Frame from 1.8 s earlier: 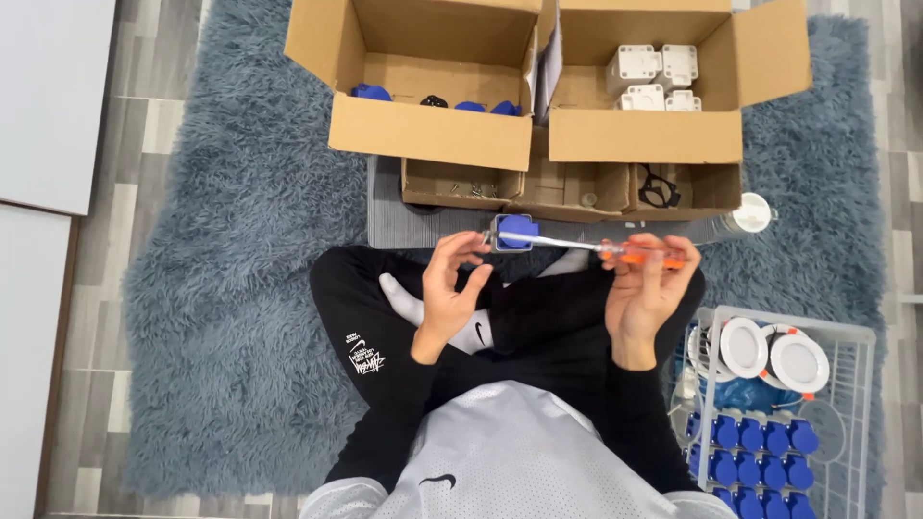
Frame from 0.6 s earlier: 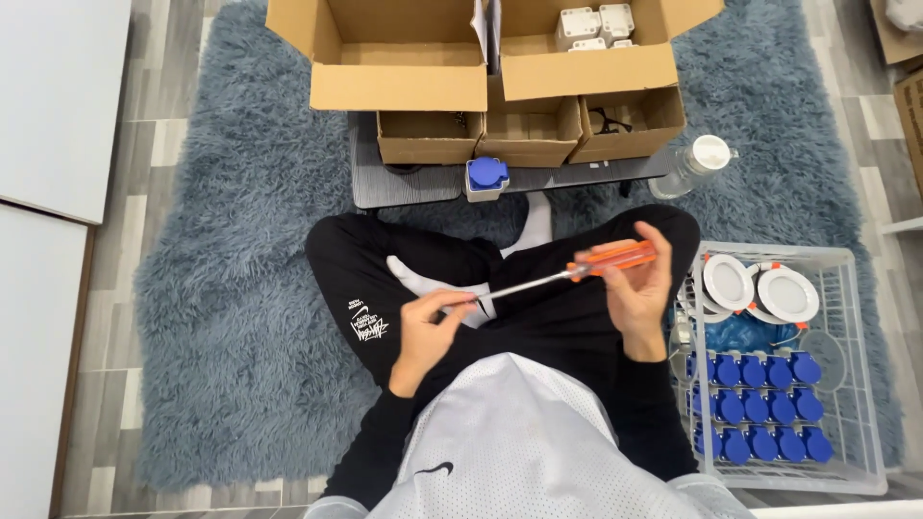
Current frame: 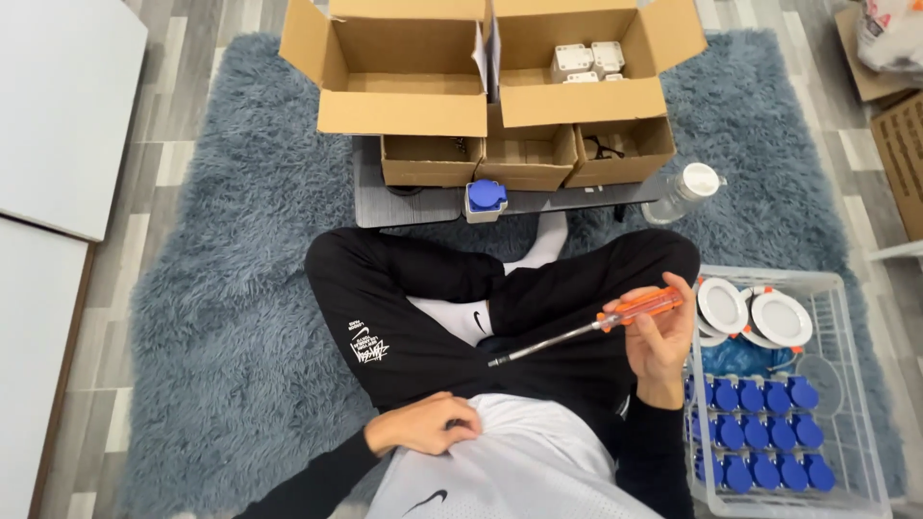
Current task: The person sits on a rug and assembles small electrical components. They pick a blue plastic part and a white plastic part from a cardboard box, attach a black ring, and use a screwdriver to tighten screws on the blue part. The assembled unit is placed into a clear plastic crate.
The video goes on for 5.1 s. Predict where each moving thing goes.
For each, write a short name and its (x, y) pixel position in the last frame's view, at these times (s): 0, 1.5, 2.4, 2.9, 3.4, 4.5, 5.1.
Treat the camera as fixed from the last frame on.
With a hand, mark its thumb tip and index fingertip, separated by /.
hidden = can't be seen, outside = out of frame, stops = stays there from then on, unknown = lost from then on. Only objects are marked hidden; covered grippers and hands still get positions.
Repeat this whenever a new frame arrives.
orange-handled screwdriver: (601, 323) (623, 250) (539, 153) (535, 157) (532, 156) stops
small metal screw: hidden (463, 297) (493, 183) hidden hidden hidden hidden
left hand: (470, 437)/(474, 437) (474, 270)/(477, 257) (509, 210)/(496, 194) (508, 211)/(496, 194) stops
right hand: (641, 318)/(670, 275) (653, 241)/(714, 200) (550, 156)/(577, 100) (521, 154)/(544, 103) (541, 161)/(532, 109) (513, 158)/(519, 114) (546, 178)/(522, 102)

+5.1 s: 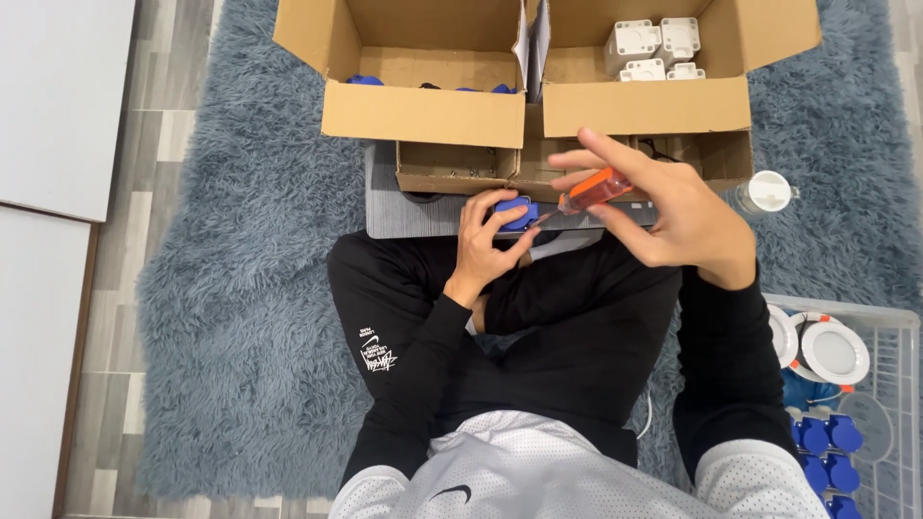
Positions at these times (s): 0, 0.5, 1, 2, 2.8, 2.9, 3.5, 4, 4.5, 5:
right hand: (597, 217)/(580, 132) (542, 181)/(577, 136) (575, 206)/(570, 159) (556, 195)/(567, 148) (560, 206)/(561, 157) (546, 203)/(563, 152) (577, 216)/(557, 165) (537, 178)/(578, 131) (570, 205)/(559, 155) (549, 187)/(563, 124)

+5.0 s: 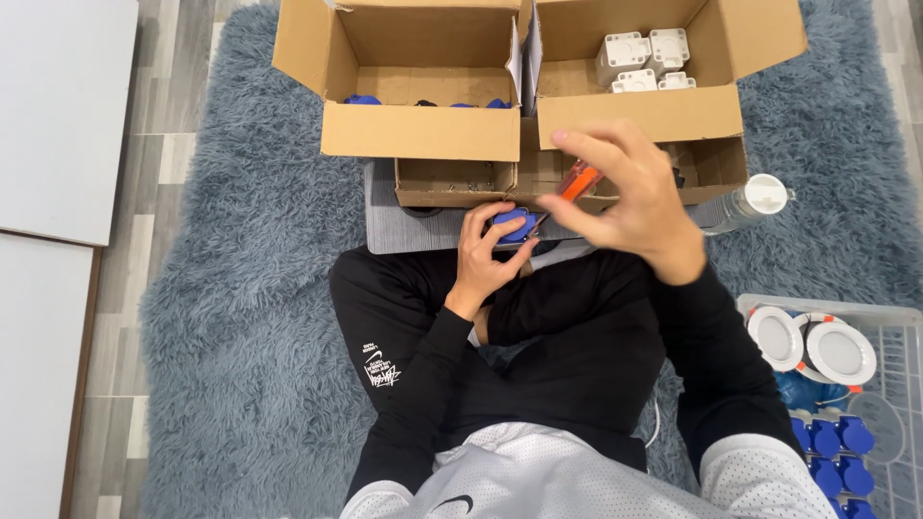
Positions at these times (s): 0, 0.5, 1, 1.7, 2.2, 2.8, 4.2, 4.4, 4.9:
orange-handled screwdriver: (570, 189) (566, 189) (564, 198) (605, 209) (519, 179) (569, 184) (573, 284) stops
small metal screw: hidden hidden hidden hidden hidden (482, 167) (467, 294) stops
left hand: (537, 239)/(525, 220) (536, 238)/(524, 219) (535, 245)/(525, 223) (539, 245)/(527, 229) (537, 245)/(527, 223) (541, 259)/(515, 229) (463, 297)/(464, 291) (462, 297)/(460, 293) (455, 295)/(453, 292)
right hand: (542, 193)/(553, 131) (550, 195)/(559, 144) (571, 215)/(557, 138) (642, 199)/(707, 150) (531, 194)/(547, 170) (603, 196)/(638, 181) (619, 279)/(631, 263) (618, 279)/(632, 262) (621, 278)/(639, 261)

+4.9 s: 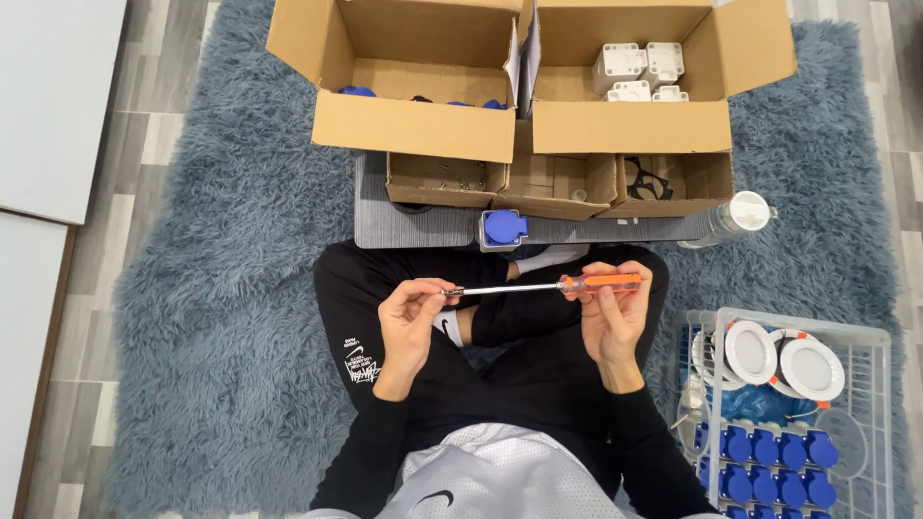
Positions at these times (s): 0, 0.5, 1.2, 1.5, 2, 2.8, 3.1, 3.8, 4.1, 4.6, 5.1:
orange-handled screwdriver: (562, 285) (572, 292) (516, 293) (498, 286) (438, 205) (475, 212) (482, 214) stops
left hand: (442, 292)/(441, 289) (453, 305)/(450, 299) (519, 327)/(514, 280) (502, 298)/(504, 262) (453, 214)/(405, 170) (489, 221)/(470, 174) (496, 225)/(499, 191) (471, 222)/(504, 195) (470, 216)/(504, 191) (474, 214)/(508, 193) (501, 232)/(503, 187)
right hand: (607, 284)/(626, 268) (616, 291)/(645, 268) (507, 310)/(515, 266) (499, 300)/(517, 240) (499, 254)/(513, 219) (496, 258)/(510, 226) stops

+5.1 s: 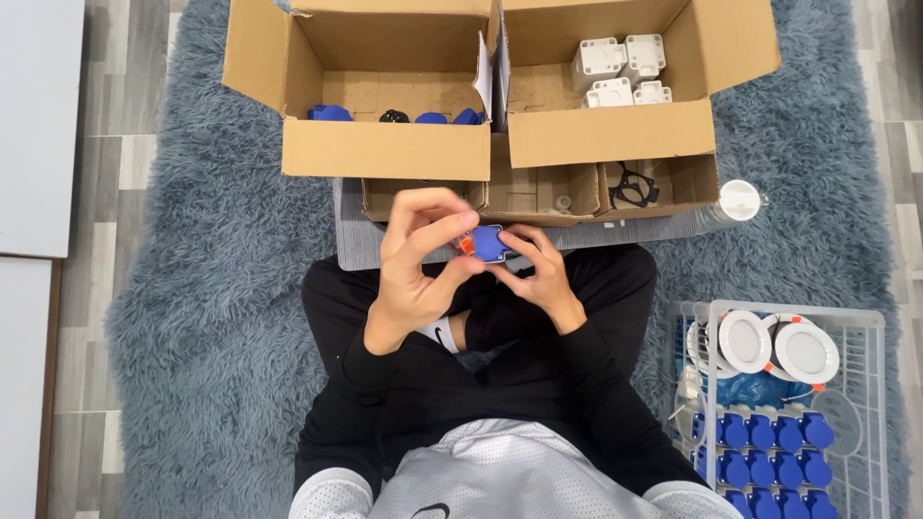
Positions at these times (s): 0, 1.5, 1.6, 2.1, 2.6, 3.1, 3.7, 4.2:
left hand: (482, 258)/(479, 211) (474, 241)/(494, 207) (474, 242)/(498, 213) (498, 256)/(498, 215) (494, 253)/(486, 213) (477, 251)/(475, 214) (483, 270)/(478, 221) (491, 258)/(481, 222)

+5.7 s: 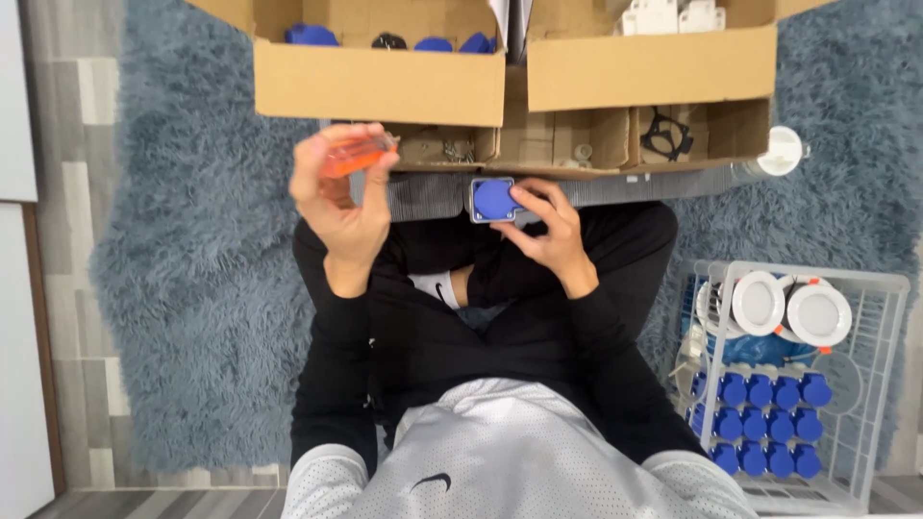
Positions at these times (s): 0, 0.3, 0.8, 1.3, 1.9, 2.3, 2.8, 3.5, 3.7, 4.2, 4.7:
orange-handled screwdriver: (375, 153) (380, 152) (362, 189) (403, 297) (403, 290) (407, 281) (367, 227) (430, 157) (438, 142) (462, 139) (462, 143)
small metal screw: hidden hidden (446, 153) (520, 276) (517, 266) (507, 268) (451, 222) (459, 204) (459, 212) hidden hidden
left hand: (389, 151)/(316, 132) (400, 146)/(340, 124) (361, 197)/(269, 192) (394, 312)/(258, 293) (400, 300)/(290, 272) (404, 291)/(301, 259) (369, 228)/(239, 199) (455, 172)/(407, 101) (477, 154)/(445, 97) (501, 148)/(481, 90) (497, 151)/(485, 94)
right hand: (495, 221)/(512, 187) (494, 219)/(510, 187) (496, 221)/(510, 188) (532, 256)/(523, 227) (524, 268)/(519, 255) (515, 271)/(511, 261) (473, 232)/(476, 218) (478, 229)/(480, 226) stops

